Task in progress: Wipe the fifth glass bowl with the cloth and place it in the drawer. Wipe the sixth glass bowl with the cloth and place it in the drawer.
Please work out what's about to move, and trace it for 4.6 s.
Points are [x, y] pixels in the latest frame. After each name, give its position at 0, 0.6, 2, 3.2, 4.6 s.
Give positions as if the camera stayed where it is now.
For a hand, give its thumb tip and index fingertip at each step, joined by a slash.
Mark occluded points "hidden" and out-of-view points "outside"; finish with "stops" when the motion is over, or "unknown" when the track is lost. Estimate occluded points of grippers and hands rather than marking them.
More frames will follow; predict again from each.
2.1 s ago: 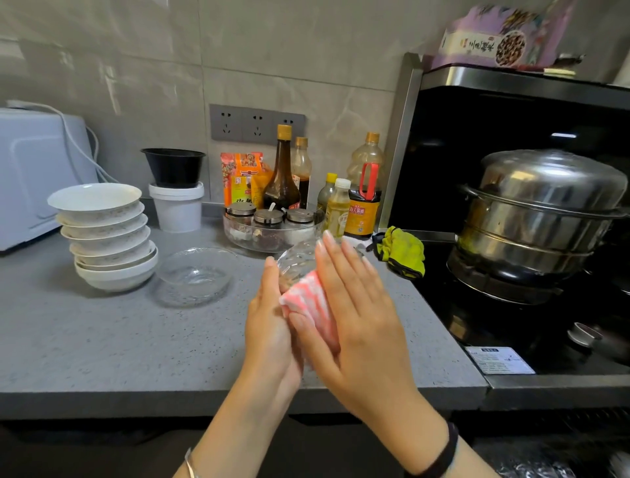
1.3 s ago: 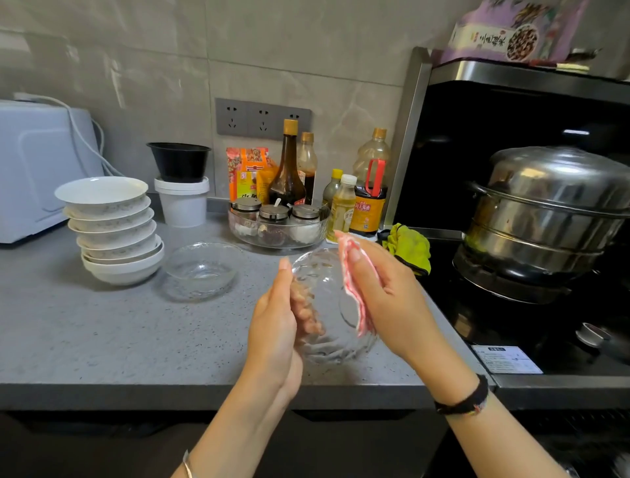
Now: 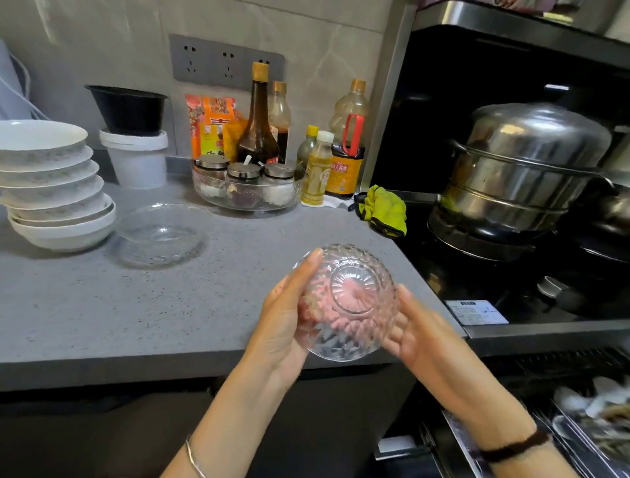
patterned cut-glass bowl: [345, 303] [585, 455] [531, 406] [528, 414] hidden
left hand: [329, 262]/[337, 262] [574, 409]/[581, 425] [518, 443]/[493, 406] [518, 444]/[492, 406] [275, 279]/[280, 262]
right hand: [392, 287]/[360, 290] outside/[611, 434] [541, 388]/[537, 386] [535, 417]/[539, 409] [304, 307]/[316, 261]

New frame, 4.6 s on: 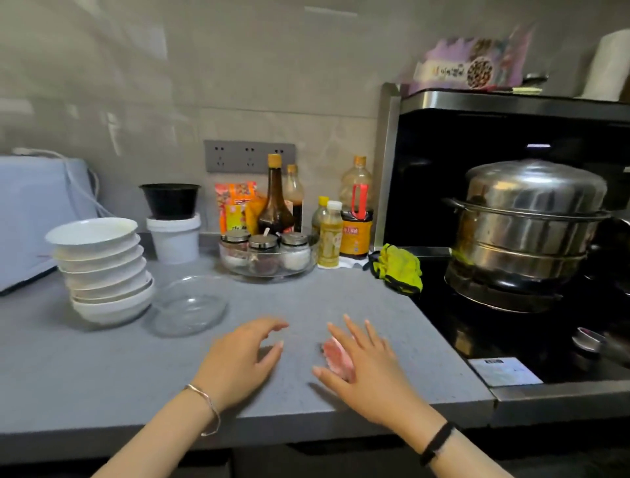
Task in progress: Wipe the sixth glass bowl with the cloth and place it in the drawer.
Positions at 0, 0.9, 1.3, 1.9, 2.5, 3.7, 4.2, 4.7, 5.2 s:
smooth clear glass bowl: [189, 305] [189, 290] [259, 275] [316, 291] [314, 270] [331, 289] [310, 271] [310, 272] [326, 283]
pink and white striped cloth: [338, 358] [326, 352] [349, 322] [311, 274] [330, 282] [347, 254] [337, 246] [338, 246] [355, 251]
left hand: [285, 341]/[291, 323] [218, 301]/[206, 311] [261, 266]/[264, 278] [310, 266]/[328, 273] [276, 245]/[322, 272] [306, 237]/[320, 289] [270, 234]/[299, 277] [272, 235]/[299, 282] [291, 235]/[318, 281]
right hand: [312, 368]/[325, 321] [316, 350]/[313, 332] [343, 310]/[333, 309] [306, 265]/[295, 246] [325, 245]/[314, 226] [344, 228]/[327, 253] [332, 226]/[311, 224] [326, 219]/[316, 211] [347, 230]/[354, 256]

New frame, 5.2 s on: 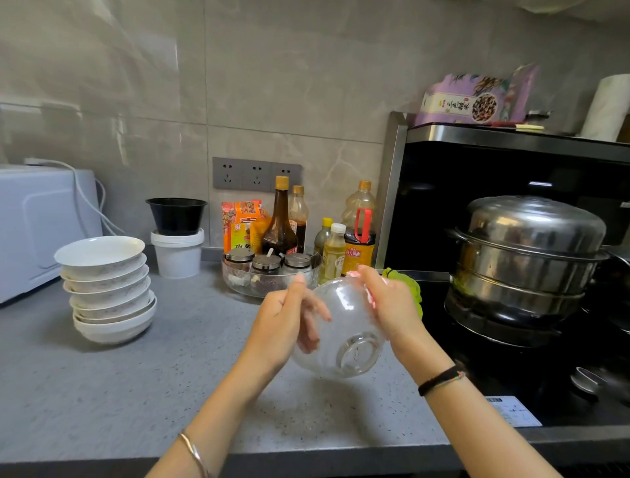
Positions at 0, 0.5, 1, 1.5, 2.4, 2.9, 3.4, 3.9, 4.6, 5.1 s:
smooth clear glass bowl: [338, 329] [319, 334] [322, 333] [333, 319] [331, 332] [323, 336] [324, 337] [320, 339] [319, 332] [331, 314]
pink and white striped cloth: [362, 286] [311, 295] [319, 292] [366, 302] [336, 281] [329, 294] [354, 302] [328, 285] [331, 300] [376, 316]
left hand: [301, 272]/[326, 320] [293, 278]/[318, 320] [296, 278]/[318, 322] [282, 277]/[306, 329] [294, 282]/[316, 328] [292, 281]/[312, 328] [282, 279]/[295, 332] [300, 280]/[312, 326] [285, 273]/[302, 322] [274, 282]/[298, 319]
right hand: [355, 266]/[362, 294] [310, 296]/[297, 270] [314, 291]/[304, 261] [366, 267]/[345, 275] [342, 273]/[324, 254] [323, 277]/[310, 274] [344, 277]/[337, 302] [324, 281]/[307, 270] [329, 282]/[317, 258] [381, 281]/[353, 288]

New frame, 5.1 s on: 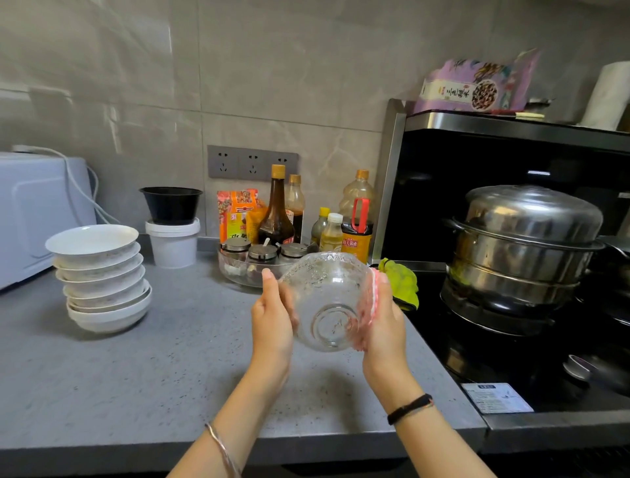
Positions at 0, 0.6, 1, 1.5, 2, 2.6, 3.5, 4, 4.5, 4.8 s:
smooth clear glass bowl: [327, 302] [309, 319] [298, 317] [298, 312] [306, 315] [310, 301] [305, 327] [309, 309] [306, 326] [301, 329]
pink and white striped cloth: [372, 304] [347, 308] [303, 325] [272, 333] [293, 333] [290, 331] [313, 329] [290, 334] [292, 347] [313, 333]
left hand: [269, 270]/[294, 307] [286, 286]/[330, 306] [282, 319]/[293, 288] [264, 297]/[283, 283] [274, 290]/[294, 275] [280, 289]/[294, 272] [283, 291]/[305, 286] [274, 287]/[289, 264] [275, 297]/[294, 281] [273, 295]/[295, 281]
right hand: [376, 269]/[349, 276] [346, 280]/[339, 329] [300, 312]/[315, 307] [272, 415]/[258, 320] [293, 405]/[281, 331] [299, 356]/[275, 318] [339, 374]/[308, 342] [306, 366]/[282, 330] [294, 413]/[278, 337] [328, 383]/[302, 344]

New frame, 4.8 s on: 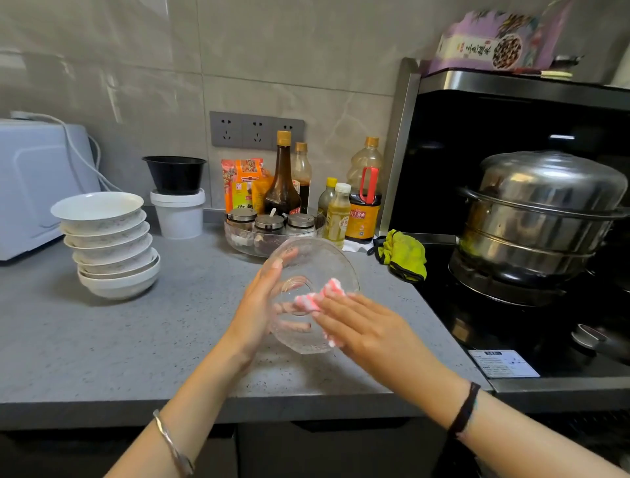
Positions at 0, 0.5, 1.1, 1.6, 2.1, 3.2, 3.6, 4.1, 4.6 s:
smooth clear glass bowl: [310, 294] [326, 274] [326, 291] [326, 274] [320, 301] [330, 324] [331, 307] [327, 304] [332, 308]
pink and white striped cloth: [322, 300] [302, 293] [311, 312] [328, 291] [337, 280] [333, 285] [323, 298] [329, 307] [340, 299]
left hand: [282, 259]/[304, 247] [297, 260]/[301, 236] [293, 264]/[307, 247] [317, 273]/[312, 242] [296, 260]/[314, 250] [308, 266]/[334, 266] [299, 260]/[327, 259] [297, 259]/[318, 259] [289, 257]/[327, 273]
right hand: [336, 347]/[311, 309] [302, 327]/[289, 287] [305, 365]/[295, 308] [330, 321]/[316, 297] [362, 306]/[336, 289] [349, 360]/[334, 296] [295, 373]/[313, 292] [301, 344]/[316, 315] [340, 303]/[325, 290]

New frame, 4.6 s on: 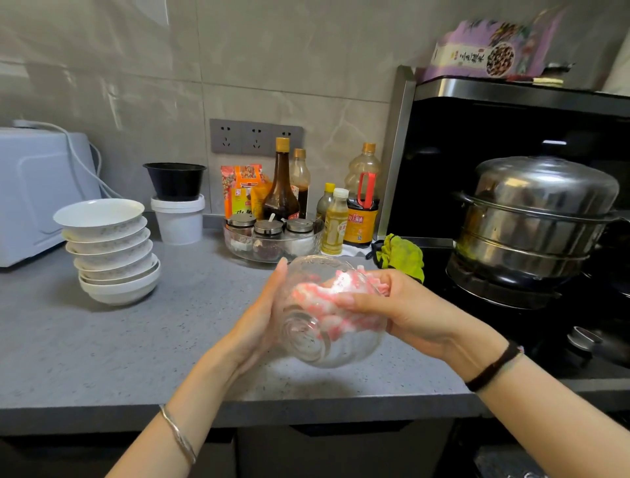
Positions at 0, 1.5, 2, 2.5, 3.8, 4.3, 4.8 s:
smooth clear glass bowl: [330, 311] [305, 283] [312, 276] [260, 312] outside outside [629, 476]
pink and white striped cloth: [337, 303] [321, 264] [305, 281] [332, 298] [365, 345] hidden hidden
left hand: [287, 262]/[325, 278] [271, 244]/[286, 270] [272, 243]/[304, 262] [229, 266]/[233, 296] outside/[609, 447] outside/[599, 454] outside/[593, 464]
right hand: [336, 306]/[322, 294] [328, 284]/[330, 245] [305, 296]/[314, 252] [326, 284]/[328, 314] outside outside outside/[627, 451]

